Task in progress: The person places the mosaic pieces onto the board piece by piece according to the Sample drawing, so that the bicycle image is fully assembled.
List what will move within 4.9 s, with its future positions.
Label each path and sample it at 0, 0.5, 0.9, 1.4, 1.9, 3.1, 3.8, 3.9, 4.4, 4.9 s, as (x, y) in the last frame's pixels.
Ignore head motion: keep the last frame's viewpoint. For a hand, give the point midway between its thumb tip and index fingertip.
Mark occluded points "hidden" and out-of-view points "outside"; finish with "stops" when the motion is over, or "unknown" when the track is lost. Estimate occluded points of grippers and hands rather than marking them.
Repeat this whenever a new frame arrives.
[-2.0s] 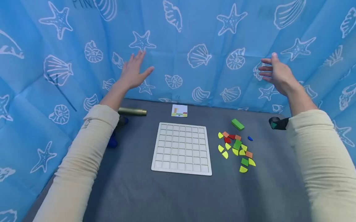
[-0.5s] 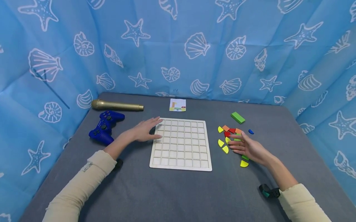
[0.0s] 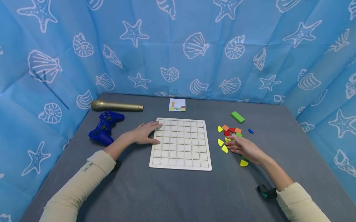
yellow quarter-circle mosaic piece: (225, 149) (225, 149) (224, 148) (224, 146) (220, 135) (186, 130) (174, 132) stops
right hand: (233, 137) (227, 145) (226, 147) (226, 146) (221, 137) (190, 130) (177, 132) (177, 132) (177, 129) (177, 128)

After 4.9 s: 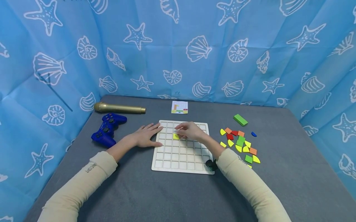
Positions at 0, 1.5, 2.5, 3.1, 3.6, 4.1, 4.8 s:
orange square mosaic piece: (241, 133) (241, 133) (241, 131) (243, 129) (237, 125) (218, 126) (196, 128)
right hand: (179, 131) (244, 116) (241, 130) (243, 128) (239, 124) (221, 125) (199, 127)

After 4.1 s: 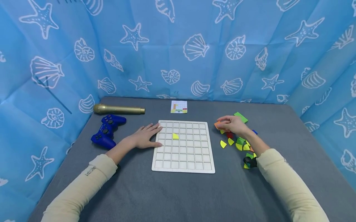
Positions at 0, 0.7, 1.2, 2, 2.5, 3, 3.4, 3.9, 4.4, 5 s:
orange square mosaic piece: (217, 125) (195, 128) (182, 130) (171, 132) (170, 133) (169, 134) stops
right hand: (221, 123) (198, 126) (185, 128) (174, 131) (172, 132) (171, 132) (173, 130) (174, 127) (193, 123) (221, 115)

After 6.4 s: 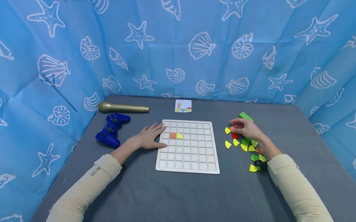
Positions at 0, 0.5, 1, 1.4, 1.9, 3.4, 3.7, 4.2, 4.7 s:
orange square mosaic piece: (233, 129) (233, 128) (234, 121) (228, 124) (214, 129) (176, 142) (174, 142) stops
right hand: (234, 127) (234, 127) (235, 121) (231, 122) (219, 128) (181, 142) (179, 140) stops

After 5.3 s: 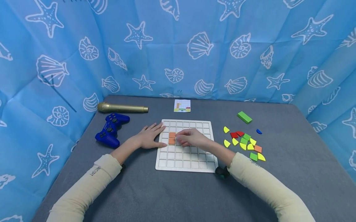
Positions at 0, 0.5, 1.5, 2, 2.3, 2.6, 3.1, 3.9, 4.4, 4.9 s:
orange square mosaic piece: (258, 149) (258, 149) (258, 149) (258, 149) (258, 149) (258, 149) (258, 148) (261, 145) (262, 140) (249, 138)
right hand: (180, 137) (199, 131) (247, 123) (259, 128) (264, 131) (262, 138) (259, 145) (261, 143) (262, 138) (253, 137)

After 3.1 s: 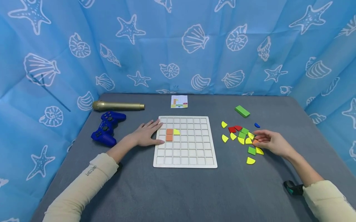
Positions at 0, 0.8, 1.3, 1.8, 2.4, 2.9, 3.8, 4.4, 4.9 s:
orange square mosaic piece: (256, 142) (259, 139) (260, 134) (247, 133) (228, 131) (209, 133) (179, 143) (171, 145) (169, 145)
right hand: (257, 139) (259, 138) (260, 133) (251, 132) (232, 130) (213, 132) (183, 142) (175, 144) (173, 144)

